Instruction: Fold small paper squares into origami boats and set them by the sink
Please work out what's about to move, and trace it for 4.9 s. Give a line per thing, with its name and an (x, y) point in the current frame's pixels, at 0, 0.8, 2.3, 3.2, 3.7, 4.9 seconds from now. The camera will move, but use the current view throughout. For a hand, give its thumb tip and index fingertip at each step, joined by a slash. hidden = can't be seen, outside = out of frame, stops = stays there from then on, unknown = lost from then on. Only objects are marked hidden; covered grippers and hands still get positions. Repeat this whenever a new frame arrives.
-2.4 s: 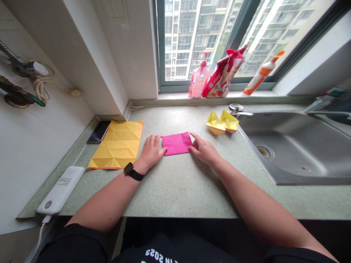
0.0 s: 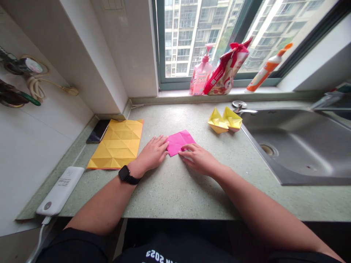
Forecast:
pink paper square: (180, 143) (181, 142) (179, 141) (170, 138) (174, 142) (175, 142)
left hand: (167, 152)/(170, 145) (172, 152)/(173, 142) (161, 139)/(160, 135) (172, 152)/(170, 156) (177, 160)/(176, 156) (178, 160)/(182, 154)
right hand: (182, 159)/(177, 157) (193, 151)/(190, 153) (192, 151)/(189, 143) (192, 146)/(189, 136) (186, 155)/(181, 155) (188, 145)/(186, 145)

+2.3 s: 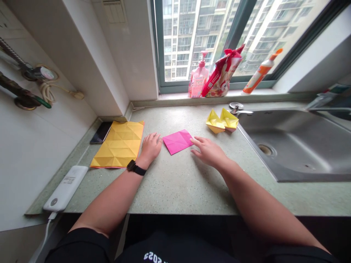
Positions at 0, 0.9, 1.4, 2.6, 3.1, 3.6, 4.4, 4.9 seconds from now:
pink paper square: (178, 142) (170, 138) (173, 142) (174, 142) (177, 142) (176, 142) (175, 139) (176, 139)
left hand: (161, 140)/(160, 135) (171, 151)/(170, 154) (176, 159)/(176, 156) (177, 159)/(182, 153) (178, 158)/(181, 157) (177, 159)/(179, 161) (177, 159)/(181, 156) (175, 158)/(179, 158)
right hand: (191, 151)/(189, 143) (191, 145)/(187, 136) (185, 154)/(180, 155) (187, 145)/(185, 145) (184, 158)/(181, 157) (192, 154)/(191, 157) (184, 157)/(179, 154) (185, 155)/(183, 146)

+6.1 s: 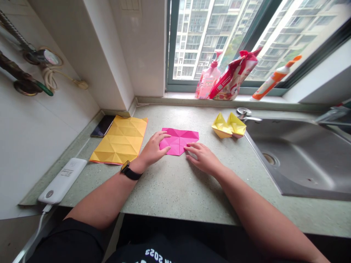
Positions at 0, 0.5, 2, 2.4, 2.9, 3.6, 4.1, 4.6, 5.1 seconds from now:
left hand: (168, 147)/(171, 138) (170, 158)/(181, 148) (170, 159)/(175, 161) (172, 156)/(176, 152) (173, 151)/(176, 141) (176, 160)/(181, 158) (178, 165)/(183, 162) (176, 163)/(179, 154) (173, 162)/(174, 148)
right hand: (187, 156)/(183, 149) (190, 154)/(186, 151) (183, 169)/(176, 162) (184, 168)/(178, 165) (184, 167)/(176, 160) (186, 157)/(178, 152) (181, 154)/(177, 145) (184, 154)/(177, 147) (185, 154)/(177, 147)

